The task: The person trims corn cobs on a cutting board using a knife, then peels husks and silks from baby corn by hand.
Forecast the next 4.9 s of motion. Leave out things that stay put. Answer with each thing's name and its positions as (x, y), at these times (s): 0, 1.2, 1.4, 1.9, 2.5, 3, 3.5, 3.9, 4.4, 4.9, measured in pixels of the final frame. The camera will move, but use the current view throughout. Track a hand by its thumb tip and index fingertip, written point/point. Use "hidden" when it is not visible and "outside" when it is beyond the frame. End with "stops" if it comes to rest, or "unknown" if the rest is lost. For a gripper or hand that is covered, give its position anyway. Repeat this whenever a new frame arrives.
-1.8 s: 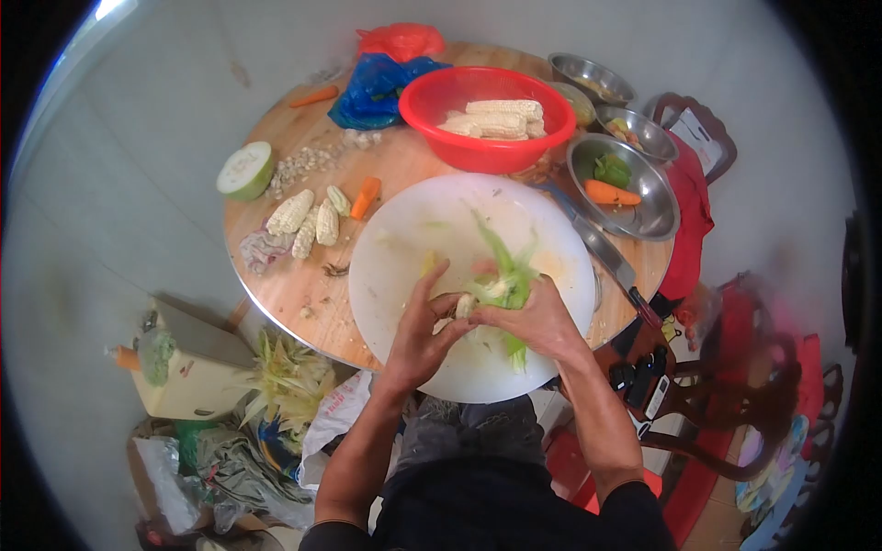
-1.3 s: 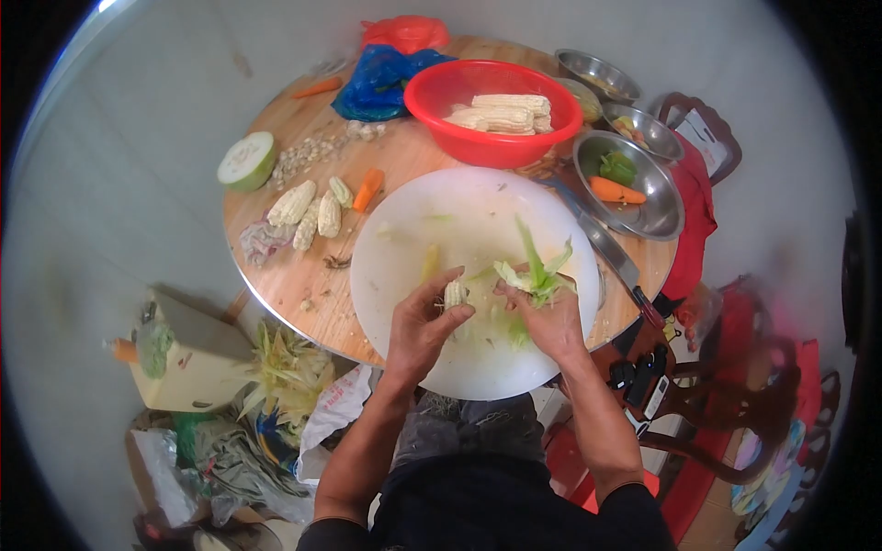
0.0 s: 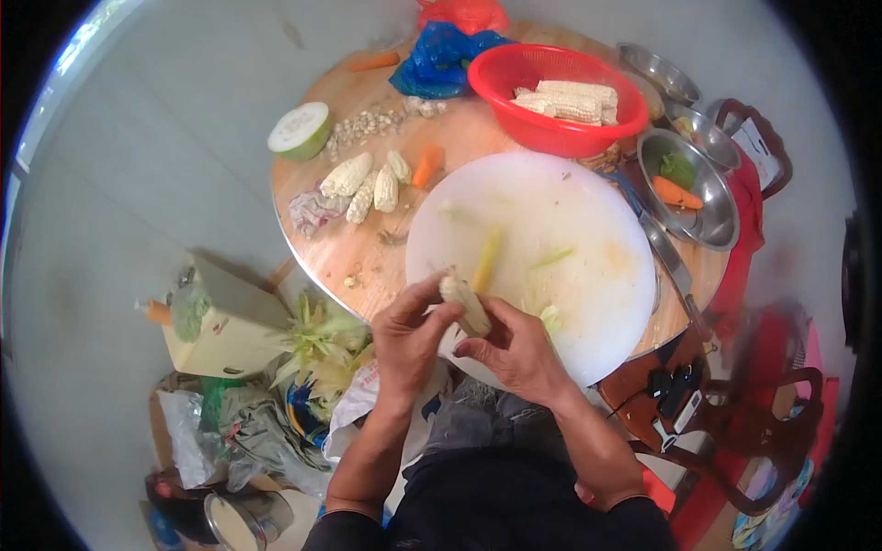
small peeled corn cob: (464, 303) (610, 285) (595, 297) (533, 317) (506, 319) (526, 328) (535, 333) (534, 338) (535, 348) (537, 353)
left hand: (451, 302)/(442, 271) (587, 335)/(586, 337) (567, 296)/(565, 278) (515, 315)/(520, 305) (493, 306)/(488, 303) (533, 339)/(534, 310) (540, 347)/(539, 318) (539, 353)/(537, 326) (548, 366)/(538, 338) (539, 369)/(536, 343)
right hand: (461, 337)/(461, 302) (635, 287)/(597, 301) (625, 291)/(580, 306) (532, 335)/(543, 308) (531, 315)/(531, 301) (552, 327)/(548, 321) (560, 348)/(562, 337) (562, 347)/(564, 342) (553, 355)/(554, 344) (558, 353)/(561, 349)

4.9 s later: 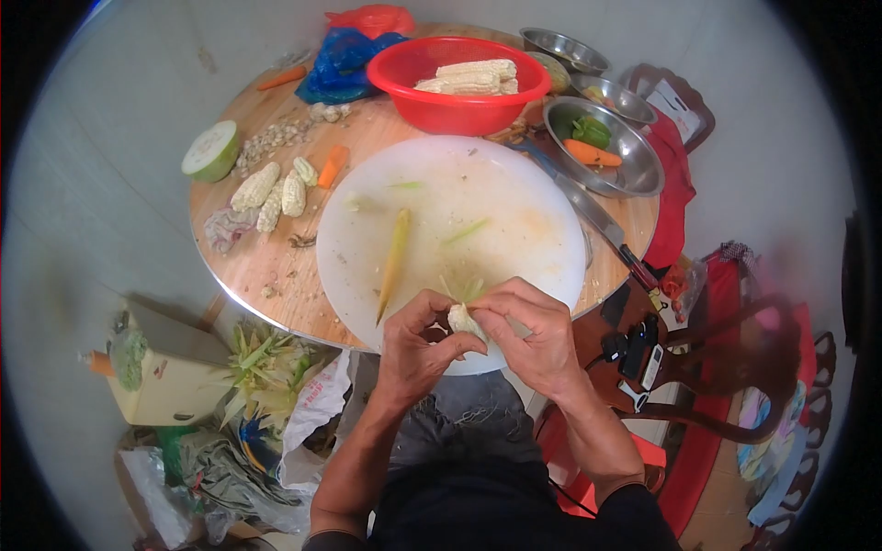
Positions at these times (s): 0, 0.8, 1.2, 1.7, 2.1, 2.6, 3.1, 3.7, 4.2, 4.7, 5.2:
small peeled corn cob: (463, 321) (465, 325) (464, 320) (471, 318) (473, 321) (466, 317) (475, 329) (478, 331) (477, 334) (477, 338) (461, 321)
left hand: (472, 340)/(461, 312) (463, 330)/(468, 301) (461, 316)/(465, 295) (470, 337)/(473, 295) (474, 342)/(479, 302) (474, 331)/(463, 301) (474, 333)/(469, 305) (481, 336)/(472, 307) (474, 328)/(472, 310) (477, 333)/(476, 313) (462, 313)/(459, 299)
right hand: (485, 313)/(487, 308) (488, 327)/(485, 317) (493, 331)/(492, 320) (497, 332)/(495, 319) (501, 327)/(506, 325) (499, 337)/(498, 325) (513, 320)/(517, 314) (506, 325)/(508, 322) (501, 342)/(502, 332) (501, 334)/(504, 330) (493, 339)/(494, 314)

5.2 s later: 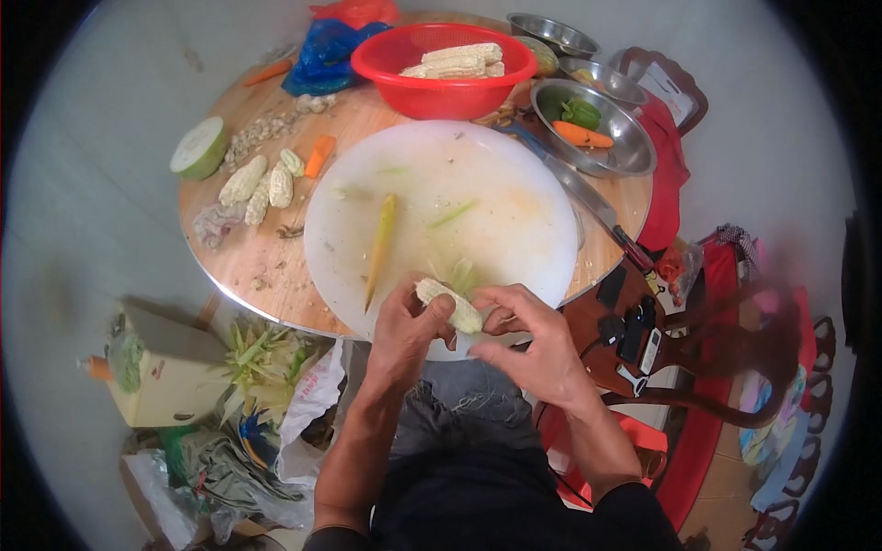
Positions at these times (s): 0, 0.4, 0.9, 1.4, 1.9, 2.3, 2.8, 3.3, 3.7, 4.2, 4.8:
small peeled corn cob: (449, 304) (473, 302) (468, 282) (486, 300) (489, 299) (479, 295) (476, 296) (486, 306) (475, 305) (470, 295) (462, 298)
left hand: (450, 296)/(447, 282) (441, 292)/(462, 283) (443, 282)/(455, 289) (478, 308)/(486, 281) (494, 329)/(483, 272) (476, 302)/(467, 271) (479, 297)/(463, 268) (496, 321)/(478, 272) (484, 313)/(476, 272) (466, 296)/(464, 261) (462, 308)/(454, 256)
right hand: (482, 322)/(482, 297) (488, 315)/(488, 282) (521, 281)/(516, 277) (503, 287)/(499, 287) (514, 307)/(515, 304) (503, 327)/(513, 324) (515, 319)/(521, 319) (507, 310)/(511, 306) (532, 282)/(527, 292) (497, 327)/(510, 330) (503, 304)/(501, 307)

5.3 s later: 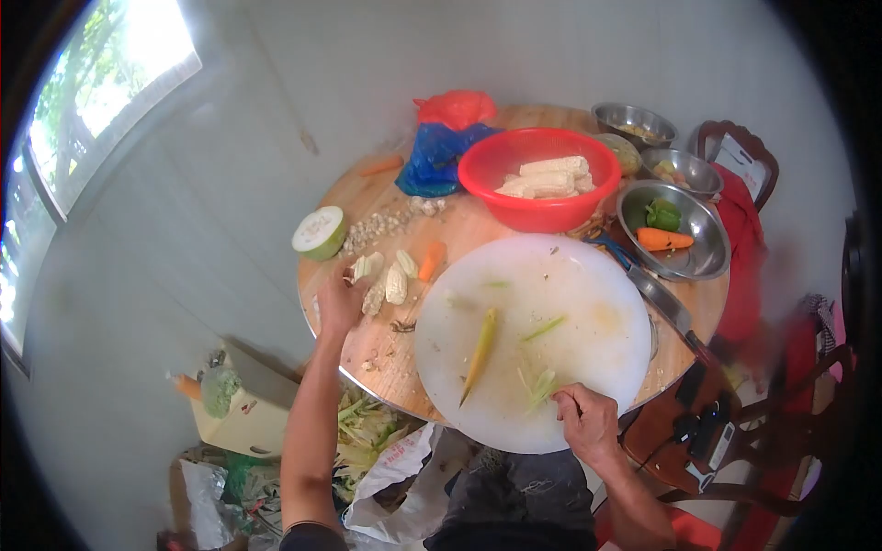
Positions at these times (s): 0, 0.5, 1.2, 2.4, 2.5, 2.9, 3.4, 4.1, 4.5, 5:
ear of corn in green husk: hidden hidden hidden hidden hidden (371, 475) (504, 401) (497, 358) (527, 330) (533, 327)
left hand: (368, 281)/(352, 257) (405, 417)/(416, 413) (446, 489)/(453, 486) (426, 470)/(421, 454) (422, 474)/(420, 455) (349, 502)/(341, 474) (472, 445)/(468, 404) (454, 315)/(475, 290) (514, 298)/(531, 291) (527, 289)/(540, 292)
right hand: (563, 395)/(559, 395) (552, 401)/(560, 404) (551, 400)/(557, 398) (552, 397)/(554, 399) (554, 397)/(558, 398) (540, 412)/(551, 404) (548, 379)/(542, 356) (541, 401)/(538, 395) (541, 305)/(545, 288) (555, 295)/(556, 284)

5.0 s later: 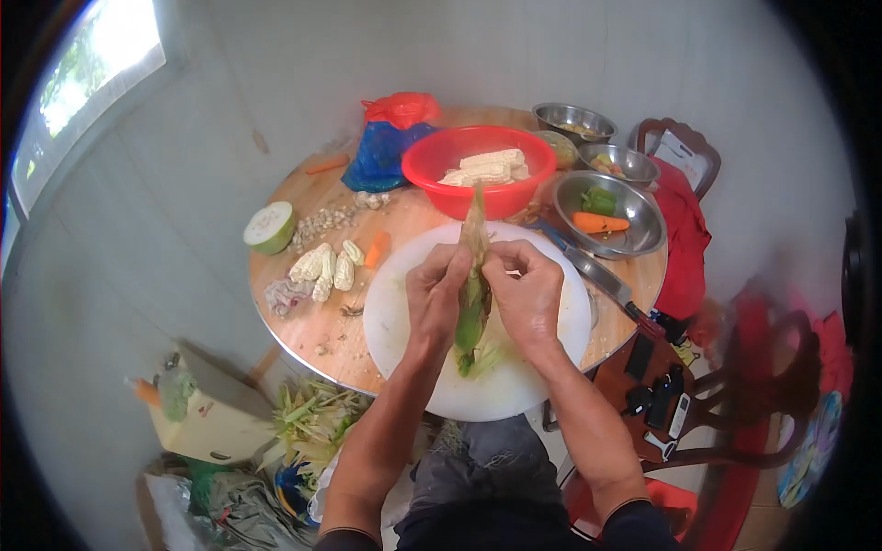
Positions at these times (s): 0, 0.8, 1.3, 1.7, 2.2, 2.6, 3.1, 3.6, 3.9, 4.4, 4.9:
ear of corn in green husk: (473, 289) (419, 289) (440, 282) (461, 282) (473, 281) (470, 284) (467, 285) (407, 280) (399, 288) (421, 270) (450, 268)
left hand: (465, 255)/(477, 259) (375, 242)/(392, 241) (414, 232)/(431, 237) (439, 244)/(440, 243) (477, 267)/(467, 249) (460, 258)/(463, 246) (453, 258)/(458, 249) (397, 247)/(406, 256) (380, 245)/(391, 258) (441, 278)/(426, 243) (466, 308)/(454, 250)
right hand: (490, 259)/(491, 250) (500, 337)/(492, 351) (489, 271)/(486, 269) (472, 256)/(470, 251) (491, 252)/(483, 258) (481, 257)/(477, 263) (482, 253)/(475, 259) (490, 298)/(484, 309) (484, 352)/(480, 367) (478, 284)/(474, 283) (463, 266)/(460, 264)

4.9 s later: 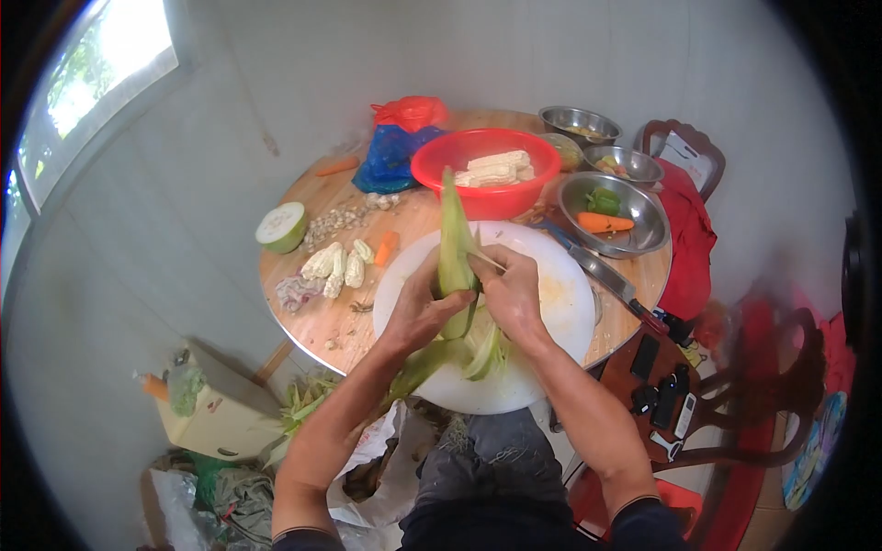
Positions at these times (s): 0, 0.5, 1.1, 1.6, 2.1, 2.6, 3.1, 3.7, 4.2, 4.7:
ear of corn in green husk: (456, 262) (449, 258) (382, 276) (394, 270) (425, 266) (393, 286) (385, 272) (469, 258) (423, 260) (394, 256)
single green husk leaf: hidden hidden hidden hidden hidden (474, 300) (494, 334) (486, 333) stops
left hand: (471, 300)/(460, 245) (452, 296)/(439, 261) (373, 264)/(384, 255) (379, 252)/(395, 249) (415, 281)/(428, 278) (376, 278)/(400, 274) (367, 266)/(382, 256) (469, 281)/(458, 260) (427, 276)/(432, 258) (408, 264)/(402, 256)
right hand: (469, 260)/(466, 258) (469, 271)/(460, 262) (510, 280)/(500, 277) (455, 327)/(446, 346) (440, 253)/(434, 259) (502, 261)/(485, 259) (519, 269)/(504, 274) (477, 263)/(480, 259) (466, 266)/(455, 260) (456, 250)/(440, 248)

